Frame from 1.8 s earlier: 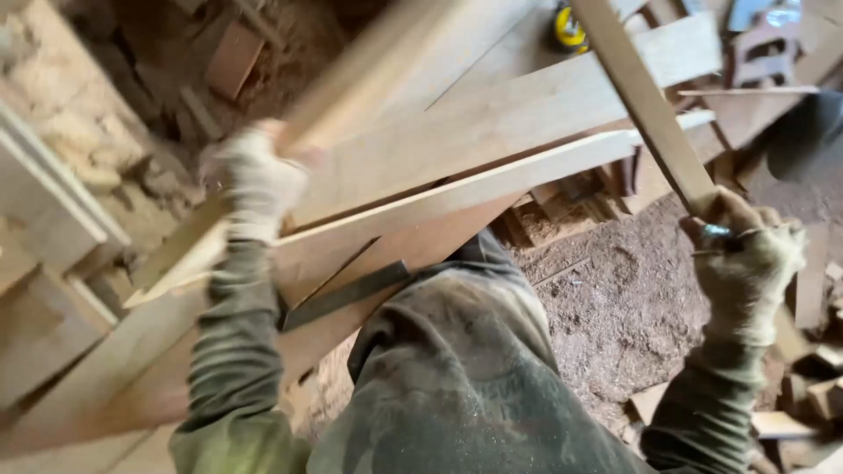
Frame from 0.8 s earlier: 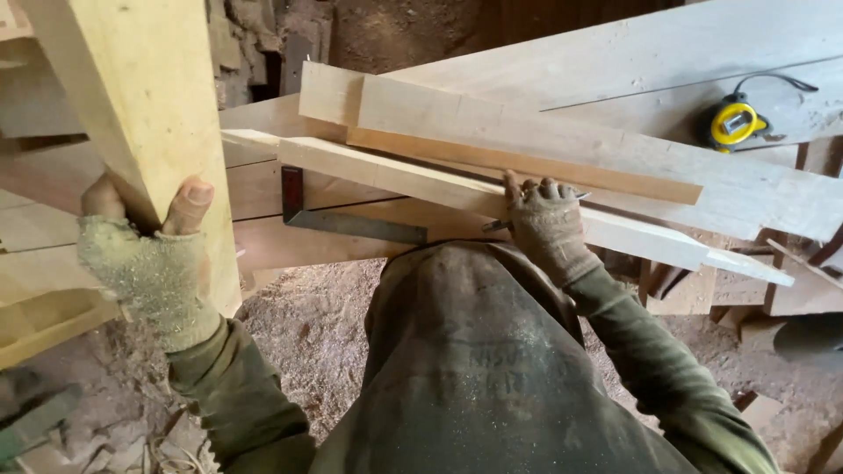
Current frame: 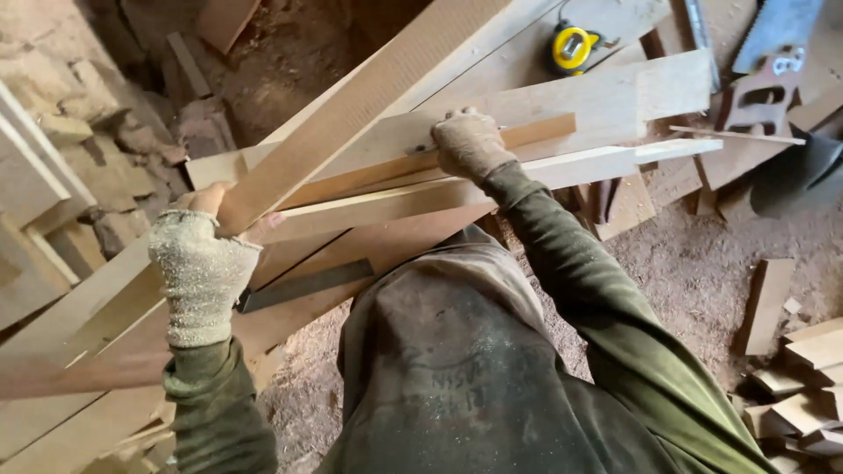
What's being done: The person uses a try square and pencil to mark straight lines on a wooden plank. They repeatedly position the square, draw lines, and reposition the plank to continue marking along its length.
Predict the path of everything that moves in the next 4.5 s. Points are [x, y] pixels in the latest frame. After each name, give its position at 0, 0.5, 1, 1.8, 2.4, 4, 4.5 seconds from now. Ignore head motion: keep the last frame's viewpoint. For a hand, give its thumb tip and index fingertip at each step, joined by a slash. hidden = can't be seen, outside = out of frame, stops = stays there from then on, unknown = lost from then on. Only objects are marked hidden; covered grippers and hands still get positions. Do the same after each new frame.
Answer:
pale wooden plank with tenoned ends: [323, 132] [388, 138] [437, 169] [425, 170] stops
thin brown wooden strip: [421, 162] [446, 168] hidden hidden hidden hidden hidden
try square with red handle: [296, 286] [296, 286] [296, 286] [296, 286] [298, 285] [713, 307] outside
blue-grey pencil: [448, 142] [464, 224] [530, 258] [542, 267] [386, 311] [680, 255] outside
left hand: [286, 213]/[227, 191] [349, 193]/[323, 165] [422, 199]/[404, 164] [423, 256]/[415, 219] [243, 284]/[215, 289] [619, 245]/[572, 230] [450, 231]/[413, 155]
right hand: [450, 145]/[443, 143] [483, 219]/[473, 197] [540, 261]/[536, 242] [550, 277]/[545, 252] [396, 312]/[370, 291] [624, 237]/[643, 231] [764, 168]/[794, 173]

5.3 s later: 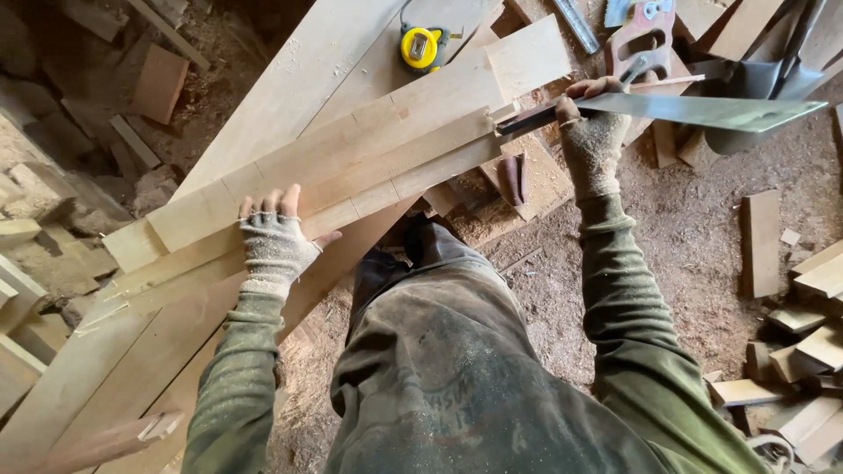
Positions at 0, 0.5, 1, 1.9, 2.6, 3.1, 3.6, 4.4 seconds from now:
try square with red handle: [672, 109] [665, 143] [657, 151] [668, 103] [274, 230] [326, 190] [347, 160] [351, 153]
blue-grey pencil: [630, 72] [648, 86] [627, 102] [703, 103] [395, 256] [423, 244] [424, 229] [429, 224]
left hand: [341, 235]/[293, 187] [344, 231]/[298, 189] [345, 237]/[303, 188] [341, 239]/[298, 185] [343, 296]/[342, 283] [379, 286]/[356, 222] [385, 259]/[384, 192] [388, 249]/[388, 191]
right hand: [566, 99]/[584, 95] [612, 88]/[604, 97] [569, 107]/[593, 109] [615, 111]/[642, 111] [361, 277]/[372, 260] [395, 249]/[396, 242] [396, 230]/[398, 224] [403, 223]/[405, 216]

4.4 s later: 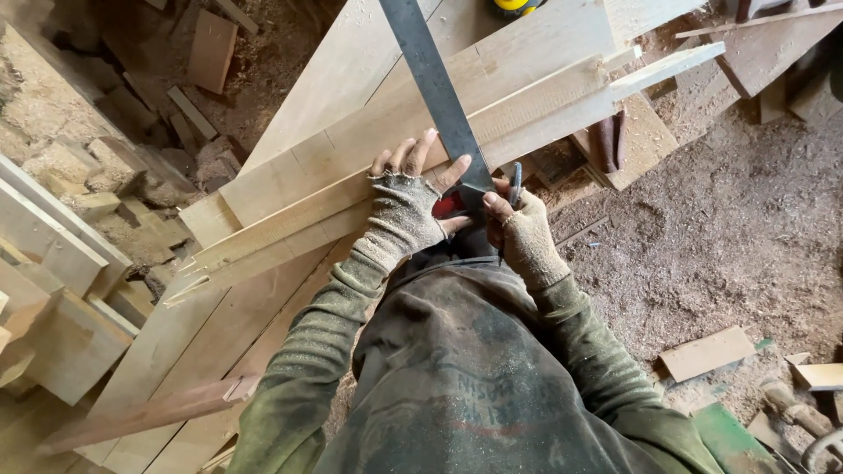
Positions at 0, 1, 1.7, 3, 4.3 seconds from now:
try square with red handle: [445, 112] [444, 110] [446, 109] [449, 116] [395, 134]
blue-grey pencil: [514, 195] [523, 175] [523, 161] [543, 198] [468, 217]
left hand: [466, 222]/[470, 157] [465, 218]/[468, 158] [465, 214]/[469, 158] [465, 217]/[469, 160] [422, 246]/[417, 175]
right hand: [485, 194]/[484, 185] [501, 155]/[496, 140] [498, 136]/[487, 127] [513, 181]/[503, 183] [428, 211]/[424, 202]

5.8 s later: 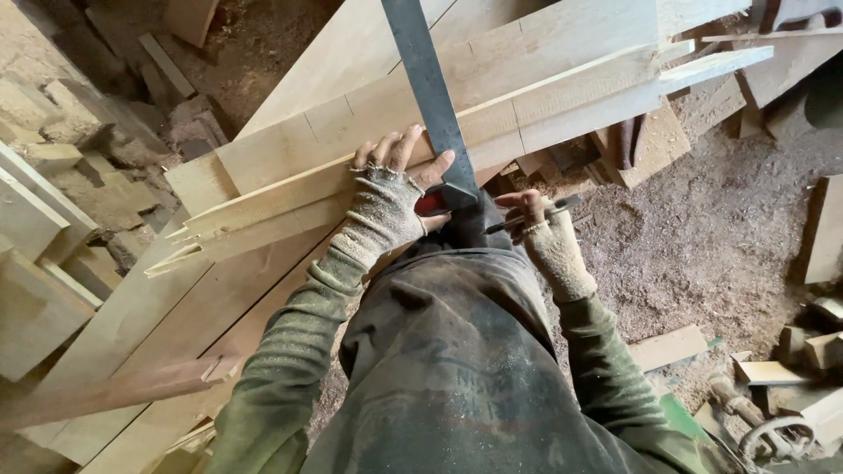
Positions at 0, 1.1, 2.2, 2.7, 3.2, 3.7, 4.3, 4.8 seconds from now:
try square with red handle: [439, 112] [438, 112] [436, 110] [442, 115] [302, 177] [294, 170] stops
blue-grey pencil: [531, 215] [498, 167] [535, 206] [492, 210] [378, 263] [353, 261] [336, 267] [349, 262]
left hand: [448, 216]/[453, 155] [446, 213]/[452, 154] [447, 218]/[453, 156] [445, 222]/[453, 153] [299, 260]/[239, 193] [323, 276]/[308, 202] [323, 265]/[316, 203] [321, 264]/[317, 204]
right hand: [526, 188]/[497, 201] [482, 147]/[470, 129] [519, 185]/[497, 201] [462, 200]/[459, 192] [344, 253]/[340, 247] [325, 243]/[320, 237] [308, 250]/[302, 238] [322, 242]/[323, 238]

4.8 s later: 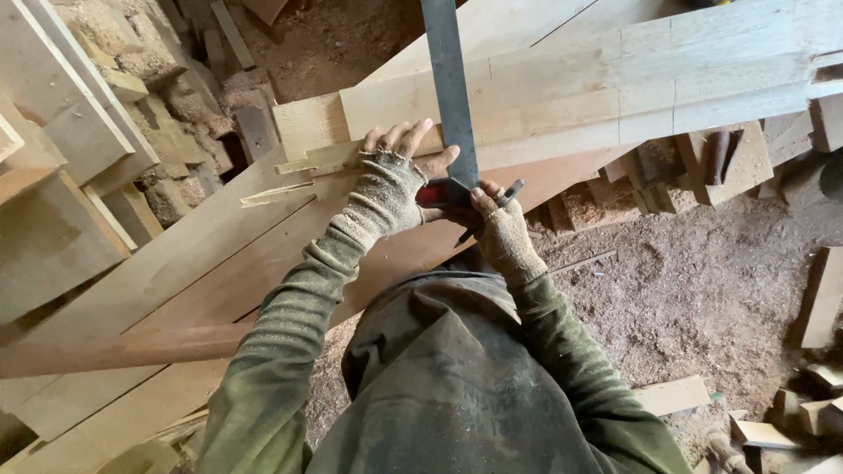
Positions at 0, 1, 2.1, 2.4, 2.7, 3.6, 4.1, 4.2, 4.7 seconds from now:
try square with red handle: [453, 108] [454, 111] [455, 116] [453, 114] [454, 115] [454, 119] [411, 132] [406, 132] [402, 125]
blue-grey pencil: [491, 211] [551, 174] [501, 166] [511, 168] [514, 169] [498, 212] [462, 225] [454, 225] [446, 218]
left hand: [440, 218]/[457, 151] [441, 216]/[454, 150] [435, 208]/[457, 149] [431, 217]/[456, 151] [432, 216]/[457, 151] [438, 215]/[459, 151] [414, 229]/[402, 134] [407, 238]/[402, 144] [394, 226]/[405, 159]
right hand: [470, 184]/[465, 183] [541, 152]/[528, 135] [485, 143]/[479, 129] [489, 142]/[477, 136] [490, 145]/[477, 142] [477, 196]/[466, 190] [439, 207]/[430, 202] [431, 206]/[421, 201] [425, 199]/[417, 194]

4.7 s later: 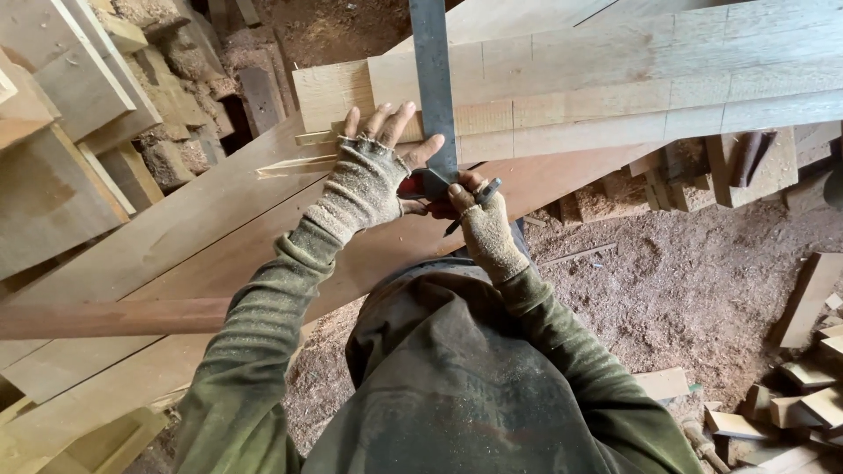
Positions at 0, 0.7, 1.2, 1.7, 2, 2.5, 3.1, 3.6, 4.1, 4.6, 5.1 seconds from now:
pale wooden plank with tenoned ends: [599, 103] [599, 103] [599, 103] [599, 103] [599, 103] [599, 103] [599, 103] [599, 103] [599, 103] [590, 61] outside
try square with red handle: [436, 103] [442, 104] [444, 102] [443, 98] [445, 101] [445, 100] [443, 98] [397, 215] [397, 206] stops
blue-grey pencil: [474, 205] [479, 205] [537, 214] [494, 156] [482, 152] [496, 161] [485, 192] [453, 209] [598, 117] [614, 73] outside
left hand: [417, 210]/[436, 140] [426, 208]/[445, 138] [424, 206]/[444, 141] [421, 202]/[443, 139] [420, 204]/[441, 140] [418, 206]/[443, 139] [434, 195]/[433, 165] [433, 267]/[430, 257] [478, 238]/[473, 235] [513, 201]/[511, 195] [561, 109]/[549, 71]
right hand: [455, 184]/[444, 177] [457, 184]/[448, 177] [509, 204]/[495, 204] [478, 133]/[470, 118] [469, 136]/[460, 123] [476, 134]/[460, 136] [458, 182]/[446, 175] [462, 210]/[446, 201] [582, 141]/[583, 88] [609, 77]/[619, 61] outside

